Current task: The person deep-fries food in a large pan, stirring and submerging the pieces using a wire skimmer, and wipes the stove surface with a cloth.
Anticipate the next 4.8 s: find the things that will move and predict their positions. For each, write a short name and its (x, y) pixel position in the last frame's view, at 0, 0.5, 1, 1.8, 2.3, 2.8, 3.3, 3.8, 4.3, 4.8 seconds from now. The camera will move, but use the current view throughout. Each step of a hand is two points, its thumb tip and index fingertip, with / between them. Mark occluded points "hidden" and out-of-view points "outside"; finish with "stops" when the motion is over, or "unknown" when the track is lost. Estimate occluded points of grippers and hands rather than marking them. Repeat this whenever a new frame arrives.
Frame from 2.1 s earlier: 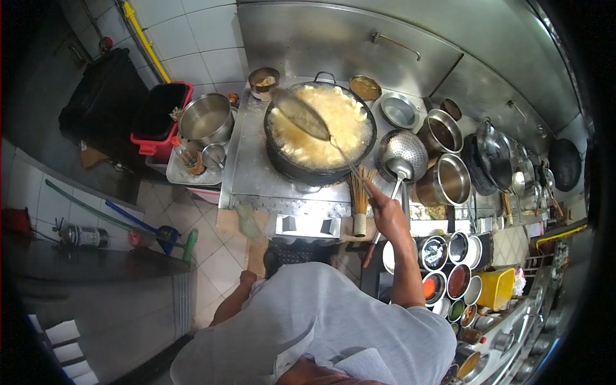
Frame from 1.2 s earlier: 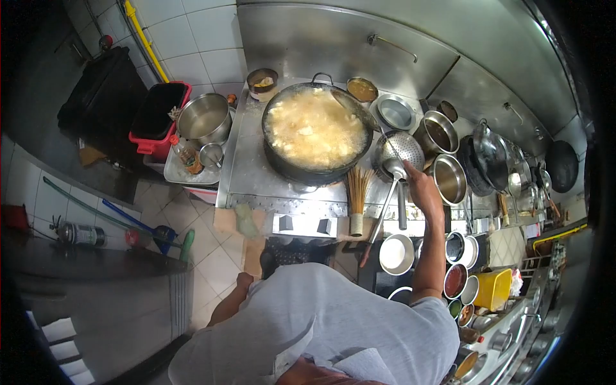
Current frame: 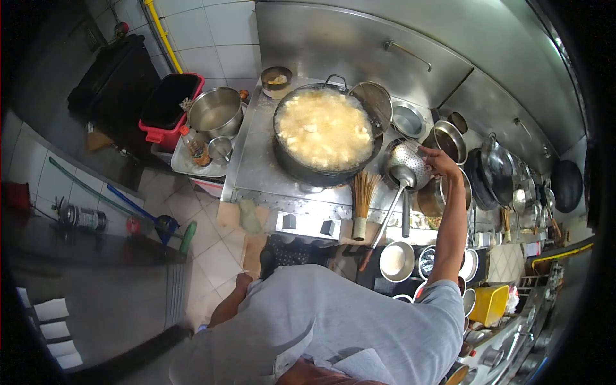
wire mesh skimmer: (371, 108) (357, 131) (354, 128) (362, 111) (371, 105) (367, 97) (338, 78) (273, 65) (328, 92) (340, 112)
right hand: (422, 158)/(418, 147) (404, 173)/(398, 163) (393, 183)/(389, 172) (398, 185)/(399, 169) (405, 192)/(407, 175) (391, 189)/(396, 172) (366, 158)/(367, 149) (319, 101)/(318, 95) (376, 186)/(377, 171) (388, 216)/(390, 201)

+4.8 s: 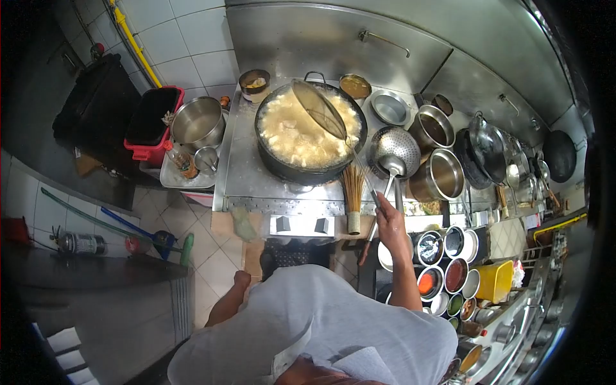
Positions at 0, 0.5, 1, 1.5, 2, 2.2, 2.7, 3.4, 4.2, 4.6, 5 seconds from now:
wire mesh skimmer: (320, 110) (313, 108) (283, 109) (273, 92) (277, 99) (283, 99) (316, 77) (326, 85) (323, 93) (325, 100) (323, 94)
right hand: (379, 209)/(380, 193) (372, 215)/(374, 199) (351, 202)/(350, 185) (334, 177)/(332, 162) (333, 175)/(330, 161) (339, 177)/(334, 158) (368, 151)/(363, 134) (399, 118)/(390, 106) (413, 123)/(406, 113) (425, 140)/(415, 126) (401, 183)/(401, 168)

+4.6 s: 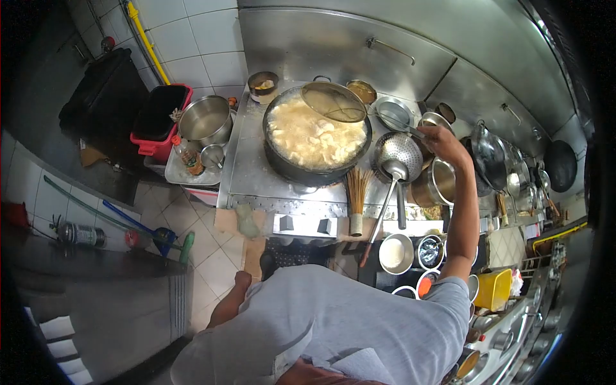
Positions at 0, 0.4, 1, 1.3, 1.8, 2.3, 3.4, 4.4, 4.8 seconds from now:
wire mesh skimmer: (334, 102) (332, 95) (327, 106) (328, 104) (317, 96) (305, 98) (316, 110) (330, 129) (303, 117)
right hand: (427, 143)/(419, 129) (404, 182)/(405, 168) (385, 195)/(386, 181) (382, 193)/(382, 179) (370, 183)/(371, 170) (369, 193)/(370, 180) (365, 196)/(366, 184) (376, 230)/(378, 217) (360, 213)/(361, 199)

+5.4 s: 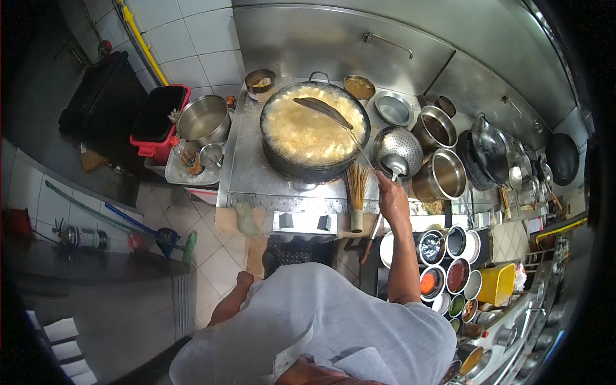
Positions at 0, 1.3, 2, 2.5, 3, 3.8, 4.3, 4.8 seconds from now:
wire mesh skimmer: (323, 112) (443, 120) (440, 123) stops
left hand: (251, 278)/(250, 279) (256, 274)/(254, 275) (266, 270)/(265, 272) (252, 281)/(250, 281) (244, 287)/(241, 288) (243, 290)/(241, 292) (245, 289)/(242, 290) (249, 287)/(246, 289)
right hand: (386, 188)/(381, 173) (440, 177)/(440, 173) (452, 206)/(442, 196) (326, 328)/(309, 324) (300, 357)/(283, 349) (295, 287)/(290, 284) (334, 298)/(333, 298) (330, 284)/(328, 285)

